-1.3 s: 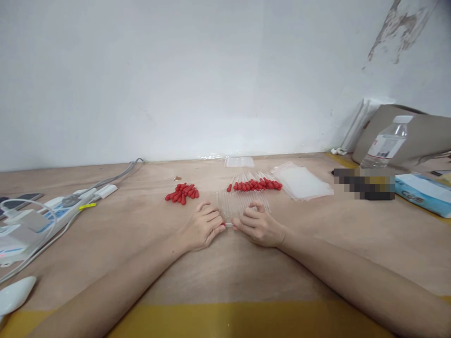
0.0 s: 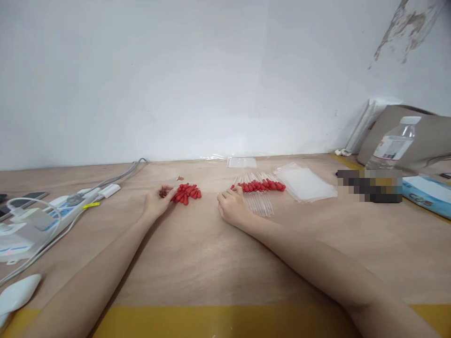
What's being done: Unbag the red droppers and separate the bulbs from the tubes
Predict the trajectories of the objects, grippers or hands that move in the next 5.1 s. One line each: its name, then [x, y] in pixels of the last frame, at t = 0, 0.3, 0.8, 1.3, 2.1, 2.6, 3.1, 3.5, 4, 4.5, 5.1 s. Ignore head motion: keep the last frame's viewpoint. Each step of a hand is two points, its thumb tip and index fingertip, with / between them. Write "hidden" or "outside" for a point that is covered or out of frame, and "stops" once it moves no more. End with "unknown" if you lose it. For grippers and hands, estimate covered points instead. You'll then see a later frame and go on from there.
red rubber bulb: [233, 188] [233, 188] [233, 188] [230, 188] [219, 214] [225, 221] [189, 200] [167, 187] [169, 191] hidden hidden
clear dropper tube: [238, 178] [238, 178] [238, 178] [236, 180] [235, 216] [234, 221] [251, 201] [229, 199] [210, 203] hidden hidden
left hand: [176, 190]/[173, 190] [170, 187]/[171, 190] [169, 187]/[168, 187] [233, 185]/[228, 188] [212, 218]/[214, 216] [227, 220]/[227, 219] [198, 206]/[197, 215] [170, 190]/[169, 183] [176, 189]/[172, 190] [212, 207]/[212, 209] [211, 178]/[212, 177]
right hand: [221, 202]/[220, 203] [209, 215]/[219, 210] [232, 215]/[241, 214] [249, 211]/[250, 213] [238, 218]/[235, 203] [237, 222]/[233, 221] [260, 207]/[252, 202] [232, 202]/[230, 203] [211, 210]/[217, 209] [228, 204]/[233, 210] [254, 212]/[256, 218]

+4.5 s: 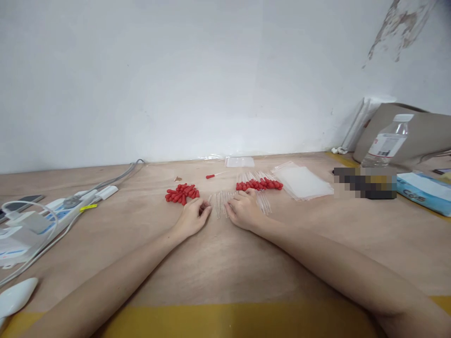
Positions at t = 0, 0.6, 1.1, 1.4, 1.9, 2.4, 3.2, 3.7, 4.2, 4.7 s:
red rubber bulb: [210, 177] [211, 176] [214, 178] [215, 217] [223, 219] [197, 203] [168, 185] [170, 191] hidden hidden
clear dropper tube: [222, 174] [223, 174] [229, 176] [233, 219] [231, 220] [230, 224] [228, 197] [213, 200] [210, 205] hidden
left hand: [210, 207]/[211, 208] [209, 178]/[209, 177] [212, 181]/[212, 181] [215, 220]/[216, 218] [227, 221]/[230, 217] [224, 225]/[225, 225] [169, 187]/[169, 181] [176, 192]/[175, 190] [175, 191]/[174, 187] [199, 194]/[201, 192]
right hand: [226, 204]/[231, 209] [252, 211]/[254, 217] [255, 207]/[252, 193] [240, 221]/[235, 203] [238, 223]/[229, 218] [243, 226]/[234, 222] [240, 205]/[233, 199] [212, 206]/[213, 207] [202, 212]/[211, 210] [252, 198]/[252, 202]

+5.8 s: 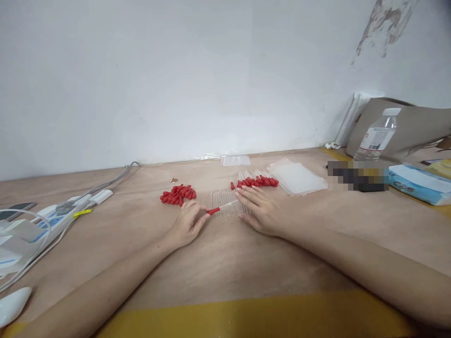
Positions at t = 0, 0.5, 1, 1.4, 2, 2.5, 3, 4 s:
red rubber bulb: [213, 211] [220, 215] [219, 224] [193, 207] [164, 188] [166, 193] hidden hidden
clear dropper tube: [228, 204] [230, 214] [229, 224] [238, 211] [219, 197] [203, 205] [203, 208] hidden
red rubber bulb: [233, 186] [233, 186] [233, 186] [233, 186] [233, 186] [233, 186] [233, 186] [216, 178]
left hand: [208, 215]/[210, 211] [222, 220]/[226, 209] [220, 224]/[223, 226] [204, 218]/[206, 221] [168, 191]/[163, 189] [168, 191]/[166, 191] [168, 189]/[169, 190] [214, 183]/[212, 184]
right hand: [242, 215]/[236, 196] [235, 217]/[227, 213] [237, 225]/[230, 222] [251, 215]/[239, 211] [218, 198]/[217, 200] [197, 214]/[203, 211] [192, 218]/[204, 211] [262, 206]/[259, 200]

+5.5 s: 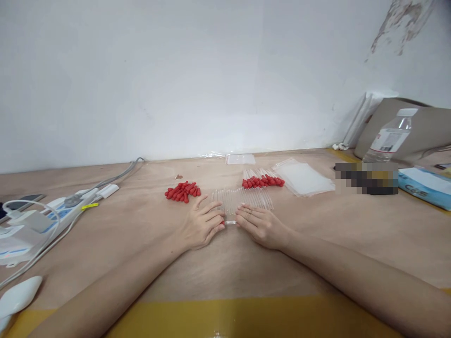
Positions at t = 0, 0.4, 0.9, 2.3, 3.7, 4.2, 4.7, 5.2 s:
clear dropper tube: [233, 223] [241, 204] [211, 206] hidden hidden hidden hidden hidden
red rubber bulb: hidden hidden hidden hidden [218, 210] [221, 213] [222, 219] [191, 199]
clear dropper tube: hidden hidden hidden hidden [232, 210] [233, 214] [230, 220] [236, 211]
left hand: [223, 224]/[223, 226] [189, 196]/[195, 194] [179, 190]/[180, 188] [201, 191]/[202, 189] [213, 213]/[217, 205] [220, 215]/[222, 215] [224, 222]/[225, 219] [208, 216]/[206, 222]
right hand: [242, 225]/[233, 221] [252, 209]/[247, 206] [213, 198]/[212, 199] [219, 218]/[224, 217] [234, 213]/[231, 210] [237, 218]/[229, 215] [235, 223]/[227, 219] [247, 215]/[237, 211]

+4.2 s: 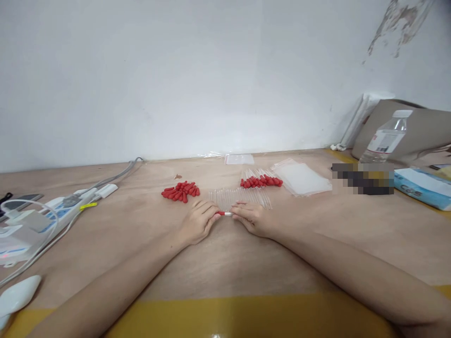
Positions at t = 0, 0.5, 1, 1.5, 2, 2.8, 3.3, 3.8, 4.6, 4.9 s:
red rubber bulb: [220, 213] [220, 219] [190, 200] [165, 184] [166, 188] hidden hidden hidden hidden hidden
clear dropper tube: [231, 214] [229, 220] [235, 211] [217, 198] [209, 199] hidden hidden hidden hidden hidden
red rubber bulb: hidden hidden hidden hidden hidden hidden hidden [238, 212] [235, 222] [235, 223]
clear dropper tube: hidden hidden hidden hidden hidden hidden [237, 174] [227, 213] [228, 221] [228, 224]
left hand: [218, 215]/[220, 215] [222, 222]/[224, 219] [207, 216]/[205, 222] [170, 185]/[168, 181] [175, 187]/[172, 188] [160, 183]/[165, 184] [172, 187]/[173, 184] [225, 214]/[228, 211] [226, 222]/[220, 229] [226, 224]/[219, 233]
right hand: [235, 218]/[228, 215] [234, 223]/[225, 219] [245, 215]/[235, 211] [220, 195]/[218, 196] [205, 206]/[208, 205] [240, 179]/[244, 175] [241, 178]/[243, 179] [240, 213]/[239, 210] [238, 220]/[232, 220] [241, 221]/[231, 223]

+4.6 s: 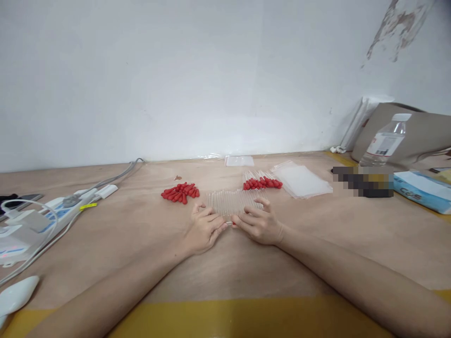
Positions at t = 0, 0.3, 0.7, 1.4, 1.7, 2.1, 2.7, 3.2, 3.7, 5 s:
red rubber bulb: [235, 223] [235, 224] [234, 225] [261, 195] [276, 193] [272, 192] hidden hidden [273, 194] [273, 194]
clear dropper tube: [228, 223] [228, 225] [227, 226] [201, 195] [200, 198] [205, 201] hidden hidden hidden hidden
red rubber bulb: hidden hidden hidden hidden hidden hidden [262, 182] [251, 177] [241, 214] [281, 186]
clear dropper tube: hidden hidden hidden hidden hidden hidden [252, 174] [240, 171] [228, 214] [199, 193]
left hand: [225, 224]/[220, 230] [226, 225]/[218, 235] [224, 226]/[216, 237] [196, 202]/[197, 211] [196, 202]/[198, 197] [206, 202]/[204, 202] [193, 204]/[201, 198] [202, 204]/[205, 196] [227, 215]/[228, 214] [195, 196]/[199, 195]
right hand: [238, 221]/[232, 222] [241, 223]/[230, 225] [243, 224]/[230, 227] [260, 198]/[255, 193] [278, 192]/[275, 185] [271, 194]/[271, 195] [257, 181]/[259, 183] [254, 179]/[253, 179] [242, 221]/[238, 211] [277, 186]/[274, 181]

